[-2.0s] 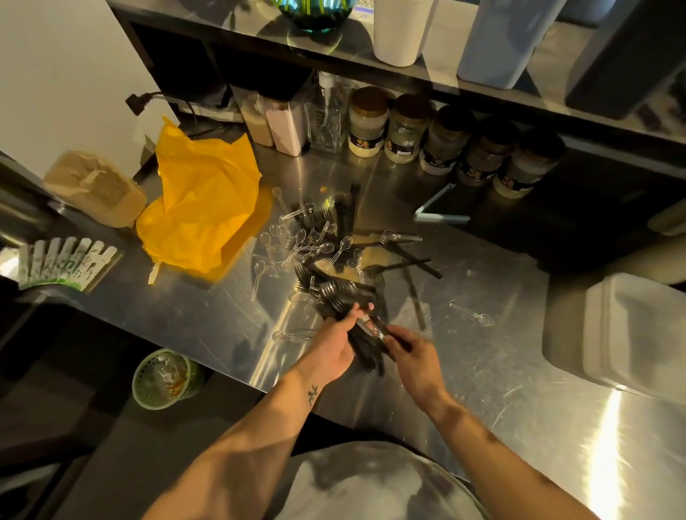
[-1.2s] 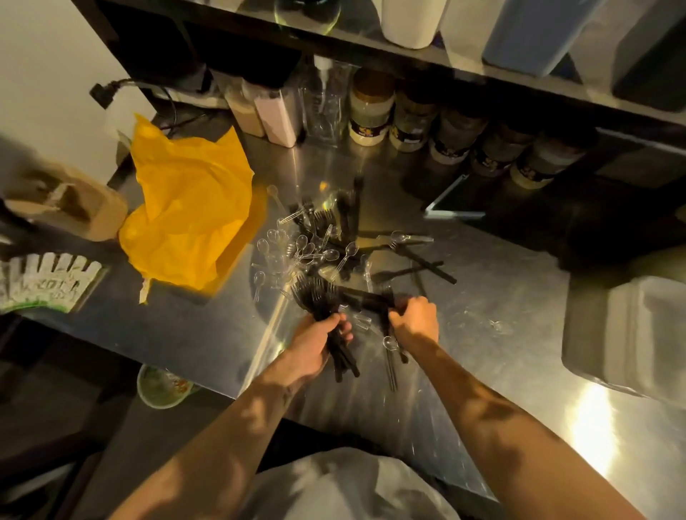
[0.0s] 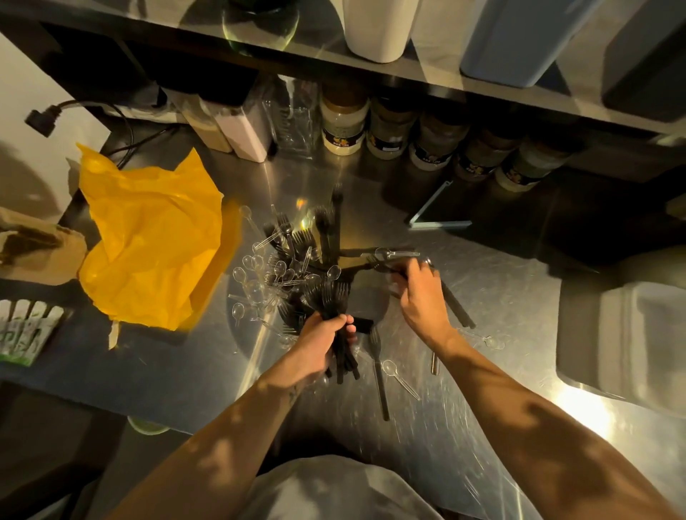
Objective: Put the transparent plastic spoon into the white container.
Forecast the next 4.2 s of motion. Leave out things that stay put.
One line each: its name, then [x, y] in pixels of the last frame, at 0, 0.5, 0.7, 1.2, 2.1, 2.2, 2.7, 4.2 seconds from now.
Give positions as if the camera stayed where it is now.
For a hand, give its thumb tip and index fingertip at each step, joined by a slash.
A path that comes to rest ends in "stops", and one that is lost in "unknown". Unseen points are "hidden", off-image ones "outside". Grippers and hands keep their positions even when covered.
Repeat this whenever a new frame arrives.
bunch of black plastic forks: [336, 325] [359, 325] [364, 331] [355, 337] [304, 378] [302, 377] [313, 364] [360, 307]
black plastic knife: hidden hidden hidden [453, 305] [442, 332] stops
small handful of black plastic forks: [437, 287] [456, 284] [456, 285] [436, 320] [382, 362] [384, 360] [332, 368] hidden
left hand: [347, 320]/[353, 322] [368, 321]/[373, 322] [371, 323]/[376, 326] [360, 324]/[369, 331] [315, 367]/[324, 377] [316, 366]/[324, 374] [335, 343]/[344, 346] [390, 292]/[371, 295]
right hand: [402, 278]/[396, 268] [455, 298]/[464, 295] [457, 301]/[467, 302] [442, 332]/[443, 326] [389, 378]/[387, 375] [387, 379]/[388, 376] [328, 367]/[336, 370] [393, 312]/[348, 317]

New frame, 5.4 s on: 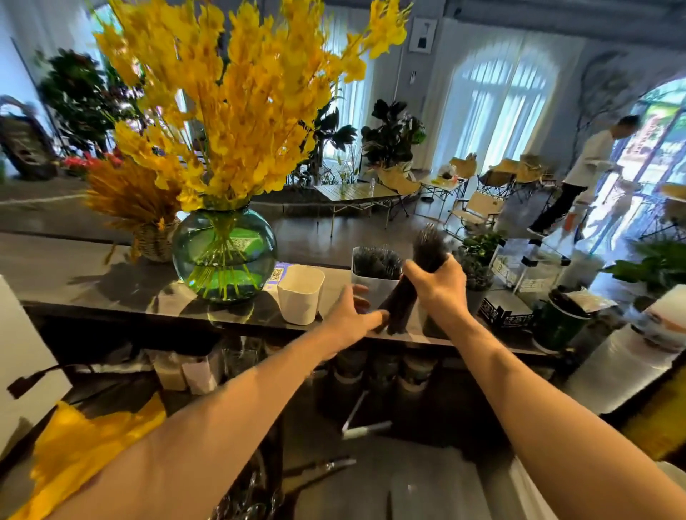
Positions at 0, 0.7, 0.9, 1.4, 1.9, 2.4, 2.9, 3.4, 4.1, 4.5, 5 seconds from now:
bunch of black plastic forks: [416, 277] [394, 232] [382, 237] [376, 258] [377, 261] [379, 263] [379, 263] hidden hidden hidden hidden
left hand: [386, 315]/[369, 293] [352, 267]/[358, 249] [354, 269]/[361, 251] [368, 247]/[364, 225] [375, 261]/[368, 246] [339, 343]/[334, 314] outside/[249, 504] outside outside/[214, 494] outside outside
right hand: [404, 265]/[413, 267] [385, 211]/[400, 211] [371, 234]/[387, 227] [356, 265]/[371, 242] [368, 285]/[379, 245] [351, 345]/[355, 307] outside/[284, 504] outside outside/[246, 499] outside/[196, 512] outside

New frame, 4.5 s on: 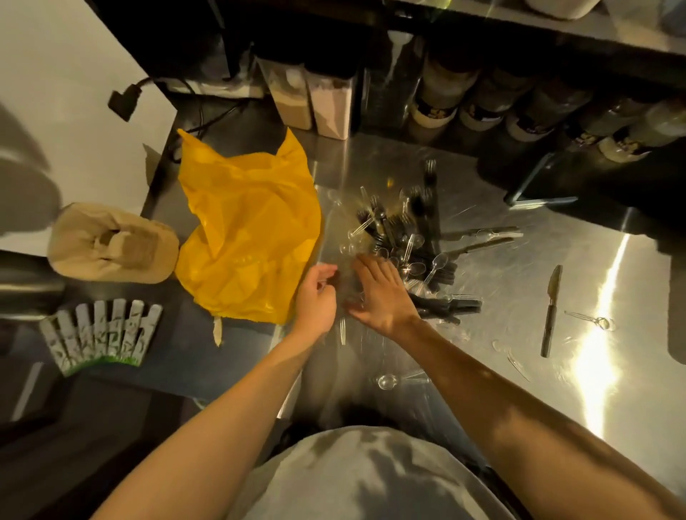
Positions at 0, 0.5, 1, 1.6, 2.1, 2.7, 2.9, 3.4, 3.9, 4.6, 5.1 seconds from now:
bunch of transparent plastic spoons: hidden hidden hidden [346, 326] [349, 321] [354, 353] [351, 360] [345, 365] [345, 379] [375, 398] [440, 394]
left hand: [327, 288]/[334, 268] [321, 329]/[323, 315] [326, 336]/[335, 332] [350, 317]/[365, 325] [358, 325]/[369, 325] [356, 338]/[356, 327] [353, 350]/[342, 329] [324, 343]/[341, 351] [323, 363]/[344, 356] [354, 375]/[378, 375] [452, 369]/[457, 372]
right hand: [343, 302]/[357, 261] [344, 325]/[339, 290] [373, 334]/[359, 309] [358, 330]/[349, 316] [355, 352]/[362, 317] [407, 386]/[403, 357] [409, 392]/[403, 368] [410, 386]/[412, 383] [394, 418]/[392, 410] [420, 399]/[419, 391] [451, 394]/[447, 381]

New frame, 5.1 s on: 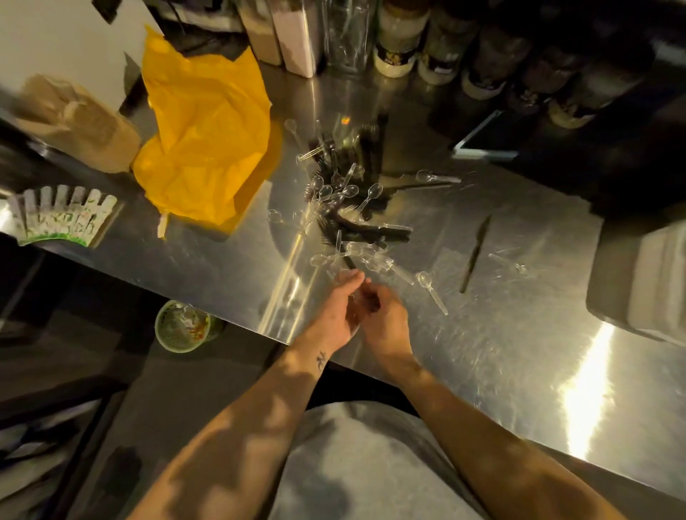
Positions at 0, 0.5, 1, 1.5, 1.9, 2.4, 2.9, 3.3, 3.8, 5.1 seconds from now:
bunch of transparent plastic spoons: [348, 297] [371, 294] [369, 290] [371, 299] [405, 287] [423, 274] [439, 273] [439, 266] [403, 273] [304, 298]
transparent plastic spoon: [511, 263] [511, 263] [511, 263] [511, 263] [511, 263] [511, 263] [496, 257] [482, 252] [420, 273] hidden
transparent plastic spoon: [431, 291] [429, 285] [404, 279] [405, 281] [420, 271] hidden hidden hidden hidden hidden
left hand: [363, 275]/[367, 280] [370, 271]/[373, 272] [373, 270]/[374, 269] [377, 278]/[378, 279] [399, 257]/[414, 272] [425, 261]/[429, 264] [452, 245]/[452, 252] [453, 246]/[455, 253] [415, 257]/[418, 260] [313, 286]/[319, 291]
right hand: [358, 298]/[359, 288] [432, 298]/[433, 293] [407, 282]/[407, 283] [423, 285]/[417, 281] [422, 289]/[429, 290] [439, 288]/[438, 287] [511, 277]/[515, 258] [484, 271]/[486, 264] [416, 277]/[424, 277] [381, 275]/[380, 260]

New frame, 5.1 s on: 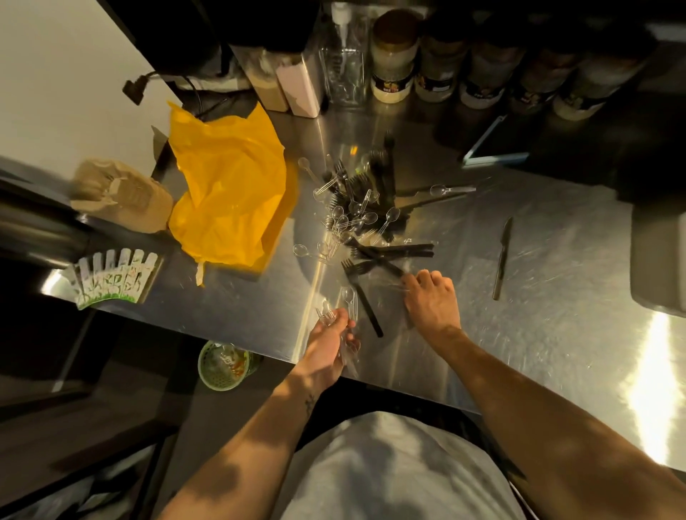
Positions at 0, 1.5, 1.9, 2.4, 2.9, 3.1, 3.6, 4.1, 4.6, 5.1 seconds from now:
bunch of transparent plastic spoons: [339, 326] [326, 295] [317, 296] [312, 294] [321, 296] [318, 298] [310, 311] [332, 285] [328, 282] [322, 302]
left hand: [346, 313]/[353, 317] [332, 275]/[335, 277] [322, 274]/[325, 278] [317, 274]/[320, 278] [325, 277]/[328, 280] [323, 279]/[325, 282] [317, 290]/[318, 295] [336, 272]/[351, 280] [346, 278]/[353, 280] [323, 284]/[326, 287]
right hand: [411, 293]/[407, 278] [385, 296]/[399, 284] [382, 294]/[385, 292] [376, 303]/[384, 296] [363, 303]/[364, 306] [354, 307]/[360, 309] [346, 310]/[357, 313] [335, 290]/[344, 289] [338, 301]/[348, 274] [370, 334]/[371, 327]

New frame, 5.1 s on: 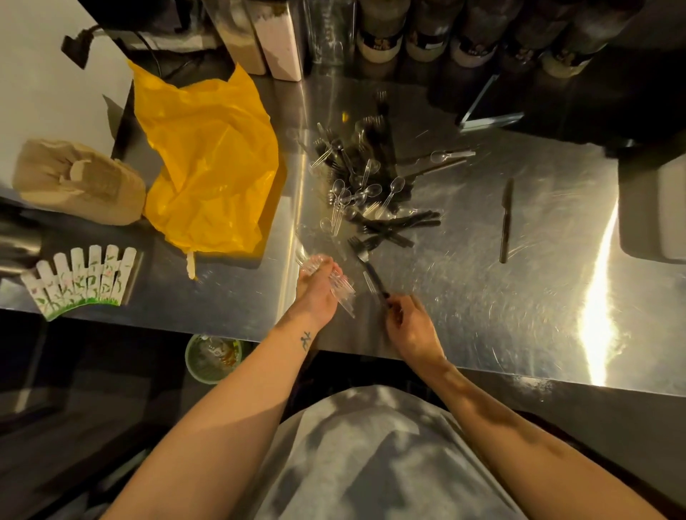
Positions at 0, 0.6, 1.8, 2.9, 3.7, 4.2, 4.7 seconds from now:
bunch of transparent plastic spoons: [336, 284] [337, 293] [415, 122] outside outside outside hidden
left hand: [335, 265]/[338, 268] [335, 272]/[341, 280] [430, 91]/[424, 110] outside outside outside outside
right hand: [388, 311]/[387, 304] [386, 309]/[391, 303] [458, 134]/[459, 141] outside outside outside outside

